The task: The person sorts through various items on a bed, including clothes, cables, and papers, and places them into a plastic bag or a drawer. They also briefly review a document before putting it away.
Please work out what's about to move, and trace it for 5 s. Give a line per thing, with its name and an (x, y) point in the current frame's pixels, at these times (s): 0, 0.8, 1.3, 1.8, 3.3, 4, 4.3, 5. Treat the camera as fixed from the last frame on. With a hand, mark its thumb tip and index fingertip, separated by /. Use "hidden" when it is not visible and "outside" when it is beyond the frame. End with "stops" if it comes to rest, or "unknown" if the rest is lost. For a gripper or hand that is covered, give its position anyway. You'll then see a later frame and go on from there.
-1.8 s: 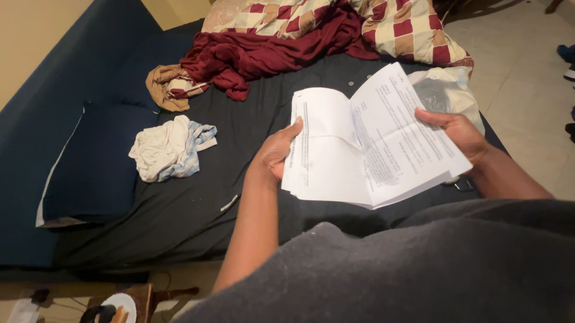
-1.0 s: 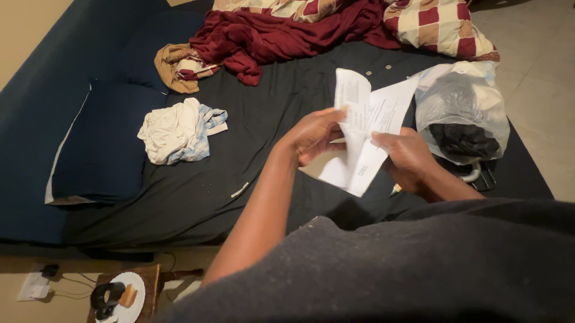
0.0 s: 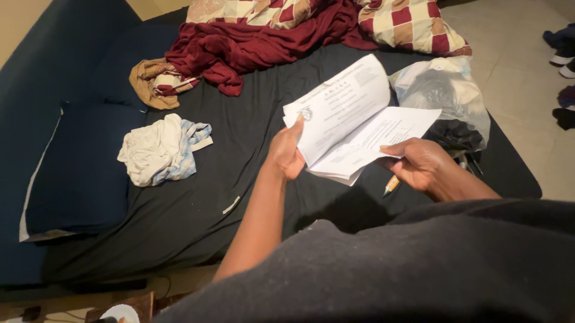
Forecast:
stack of printed papers: (355, 124) (362, 134) (362, 138) (364, 140) (371, 135) (367, 154) (374, 176) (362, 170)
left hand: (301, 117)/(317, 117) (303, 113)/(315, 114) (302, 114)/(316, 116) (304, 114)/(317, 115) (320, 115)/(331, 118) (367, 154)/(373, 160) (369, 153)/(378, 153) (360, 147)/(371, 148)
right hand: (385, 146)/(378, 143) (398, 165)/(390, 153) (400, 169)/(393, 159) (402, 172)/(396, 161) (398, 160)/(393, 153) (413, 136)/(396, 150) (385, 140)/(386, 148) (386, 142)/(385, 152)

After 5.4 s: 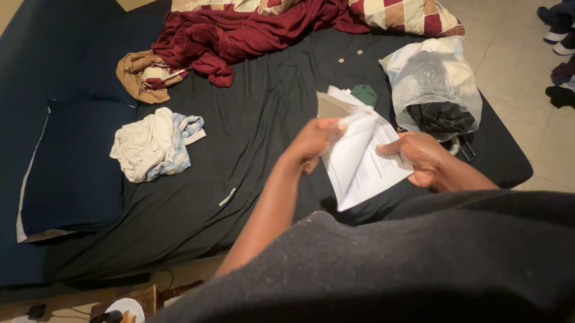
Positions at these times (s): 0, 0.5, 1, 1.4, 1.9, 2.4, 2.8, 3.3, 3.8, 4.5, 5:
stack of printed papers: (361, 153) (353, 116) (357, 108) (362, 104) (366, 106) (369, 108) (374, 107) (373, 121) (386, 155) (406, 145) (400, 149)
translucent white plastic bag: (433, 88) (433, 88) (433, 88) (433, 88) (433, 88) (433, 88) (433, 88) (433, 88) (433, 88) (389, 73) (411, 61)
left hand: (343, 129)/(350, 128) (277, 105)/(283, 96) (281, 89)/(291, 78) (284, 91)/(294, 79) (290, 90)/(300, 78) (300, 91)/(312, 80) (313, 95)/(326, 86) (347, 130)/(365, 115) (383, 171)/(387, 168) (368, 148)/(369, 142) (371, 136)/(365, 140)
right hand: (377, 148)/(368, 146) (406, 141)/(396, 128) (400, 143)/(391, 128) (401, 141)/(394, 126) (400, 144)/(394, 130) (399, 146)/(391, 131) (399, 146)/(395, 127) (403, 124)/(377, 117) (410, 184)/(404, 173) (427, 145)/(428, 142) (422, 152)/(417, 145)

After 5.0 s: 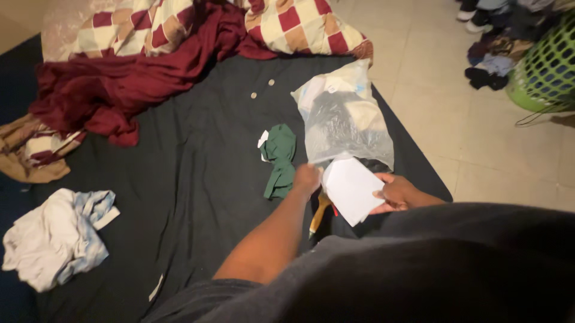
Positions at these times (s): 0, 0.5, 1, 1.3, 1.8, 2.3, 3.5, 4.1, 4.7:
stack of printed papers: (352, 188) (373, 149) (385, 146) (359, 135) (324, 121) (206, 125) (153, 137) (172, 118) (278, 129)
translucent white plastic bag: (346, 117) (360, 108) (368, 140) (349, 153) (305, 143) (193, 112) (140, 106) (135, 79) (227, 117)
small white paper slip: (263, 139) (263, 139) (263, 139) (263, 139) (263, 139) (263, 139) (263, 139) (275, 89) (177, 85)
left hand: (322, 170)/(317, 172) (331, 142)/(315, 130) (363, 124)/(357, 125) (365, 129)/(363, 126) (300, 106)/(300, 105) (192, 133)/(195, 142) (149, 147)/(151, 153) (167, 132)/(171, 139) (243, 133)/(242, 138)
right hand: (375, 192)/(370, 181) (394, 155)/(396, 138) (407, 120)/(389, 125) (362, 141)/(363, 134) (331, 140)/(329, 135) (341, 109)/(336, 104) (323, 161)/(321, 158) (323, 112)/(316, 107) (291, 102)/(271, 101)

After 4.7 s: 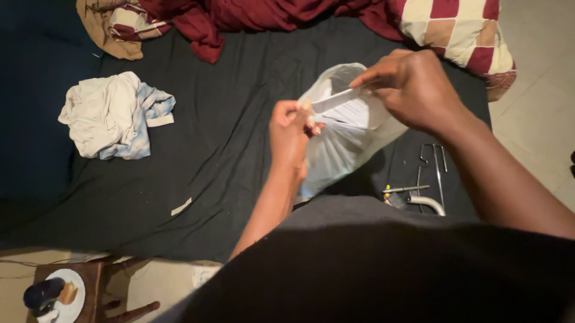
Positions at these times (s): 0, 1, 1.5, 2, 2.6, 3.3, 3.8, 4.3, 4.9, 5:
stack of printed papers: (349, 114) hidden hidden (128, 206) outside (86, 285) (92, 268) (75, 271) (61, 281) (75, 282)
translucent white plastic bag: (346, 130) (355, 143) (327, 151) (169, 237) outside (115, 291) (108, 280) (89, 283) (87, 300) (102, 294)
left hand: (309, 104)/(305, 108) (340, 125)/(335, 127) (275, 110)/(270, 111) (96, 238)/(100, 239) outside (87, 316)/(99, 322) (73, 305)/(81, 316) (54, 312)/(62, 321) (48, 301)/(53, 318) (56, 299)/(63, 314)
right hand: (379, 92)/(358, 83) (332, 169)/(329, 168) (331, 185)/(329, 178) (177, 245)/(179, 240) outside (153, 254)/(153, 250) (209, 199)/(205, 183) (208, 196)/(213, 191) (139, 291)/(134, 294) (163, 285)/(161, 284)

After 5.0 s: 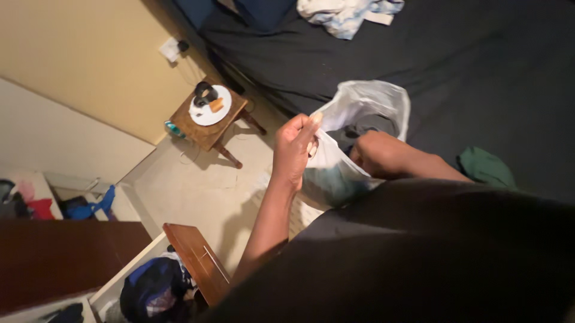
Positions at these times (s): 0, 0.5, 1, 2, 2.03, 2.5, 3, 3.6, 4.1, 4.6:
stack of printed papers: (340, 117) (452, 41) outside (503, 18) (504, 20) (485, 37) (482, 44) (471, 60) (470, 44) (507, 42)
translucent white plastic bag: (353, 142) (490, 133) outside (521, 47) (521, 48) (501, 70) (495, 92) (489, 73) (489, 67) (512, 72)
green cloth: (485, 168) (485, 168) (485, 168) (554, 132) (565, 126) outside outside (499, 80) (497, 76) (528, 71)
left hand: (318, 121)/(314, 137) (447, 86)/(437, 102) outside/(513, 2) (484, 42)/(482, 56) (483, 44)/(481, 58) (467, 70)/(465, 84) (465, 91)/(459, 103) (461, 85)/(459, 97) (445, 70)/(446, 81) (470, 50)/(461, 65)
right hand: (364, 172)/(358, 171) (501, 150)/(498, 144) outside (550, 155)/(558, 158) (560, 148)/(566, 152) outside outside (490, 96)/(473, 91) (540, 122)/(494, 90) (558, 101)/(537, 67)

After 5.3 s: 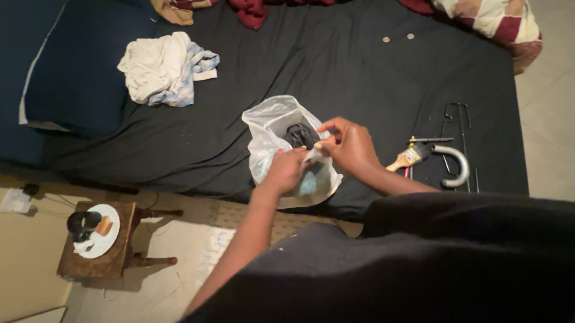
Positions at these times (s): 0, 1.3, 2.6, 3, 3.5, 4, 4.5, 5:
translucent white plastic bag: (289, 151) (333, 158) (327, 182) (281, 192) (248, 194) (245, 187) (249, 179) (253, 183)
green cloth: hidden hidden (326, 162) (267, 165) (233, 175) (221, 171) (228, 168) hidden
curved silver metal tube: (460, 162) (446, 170) (364, 128) (285, 181) hidden hidden hidden hidden
left hand: (310, 164)/(314, 158) (358, 143)/(352, 140) (324, 187)/(320, 179) (262, 184)/(261, 176) (219, 179)/(220, 176) (241, 193)/(239, 184) (245, 190)/(239, 184) (242, 168)/(230, 169)
right hand: (323, 147)/(324, 134) (439, 180)/(453, 184) (360, 151)/(356, 148) (305, 190)/(290, 172) (271, 192)/(248, 192) (261, 199)/(251, 178) (266, 205)/(265, 182) (337, 194)/(343, 203)

